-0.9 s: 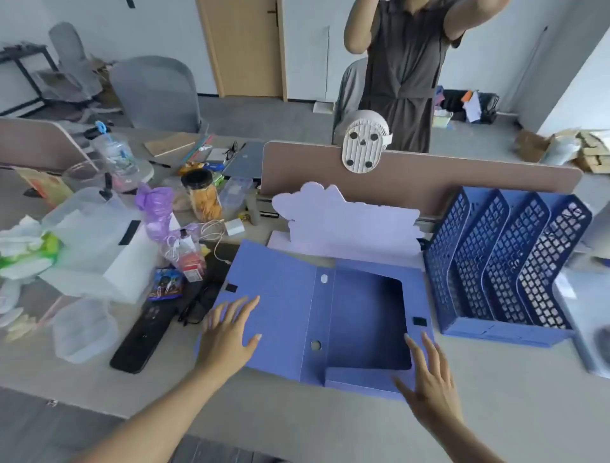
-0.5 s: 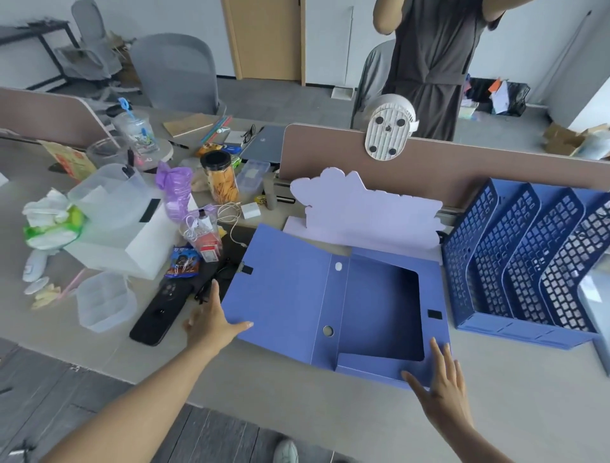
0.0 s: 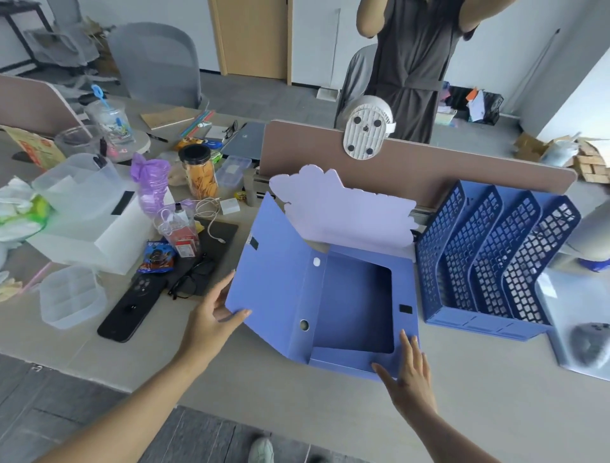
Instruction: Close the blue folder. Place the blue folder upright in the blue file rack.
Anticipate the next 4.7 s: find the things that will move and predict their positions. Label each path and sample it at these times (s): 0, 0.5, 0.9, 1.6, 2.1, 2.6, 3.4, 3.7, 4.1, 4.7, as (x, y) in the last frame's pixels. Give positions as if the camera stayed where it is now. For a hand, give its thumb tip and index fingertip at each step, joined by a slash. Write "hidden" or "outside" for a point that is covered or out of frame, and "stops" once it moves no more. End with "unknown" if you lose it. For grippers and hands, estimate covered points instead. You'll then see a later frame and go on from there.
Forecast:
blue box folder: (326, 301) (362, 303) (371, 305) (373, 312) (372, 313) (372, 312) (371, 311) (362, 309) (399, 258) (577, 272)
left hand: (245, 312)/(236, 276) (342, 343)/(342, 304) (359, 328)/(337, 272) (368, 341)/(335, 283) (368, 343)/(335, 285) (363, 320)/(343, 282) (342, 327)/(328, 271) (329, 328)/(317, 278) (358, 278)/(345, 219) (510, 277)/(527, 203)
right hand: (375, 363)/(404, 332) (405, 332)/(405, 307) (401, 335)/(413, 305) (407, 367)/(419, 342) (411, 370)/(422, 348) (406, 338)/(418, 307) (400, 341)/(422, 308) (391, 346)/(413, 311) (435, 307)/(468, 270) outside

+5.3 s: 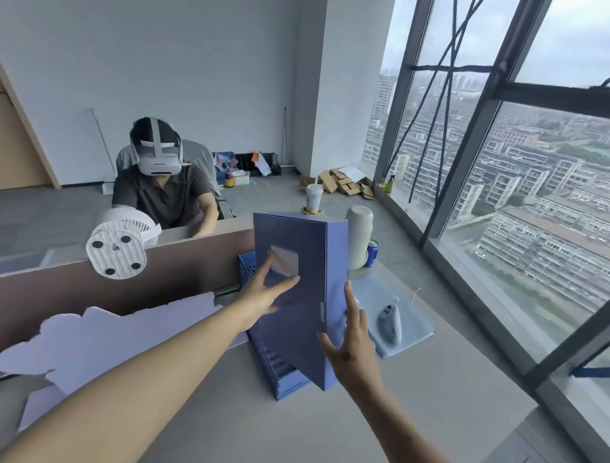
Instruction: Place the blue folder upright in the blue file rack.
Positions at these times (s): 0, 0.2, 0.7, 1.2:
blue box folder: (303, 296) (297, 287) (281, 278) (279, 298)
left hand: (299, 275)/(273, 250) (300, 271)/(272, 244) (272, 263)/(254, 248) (275, 291)/(257, 271)
right hand: (320, 327)/(349, 285) (315, 325)/(340, 280) (281, 335)/(309, 297) (281, 365)/(304, 332)

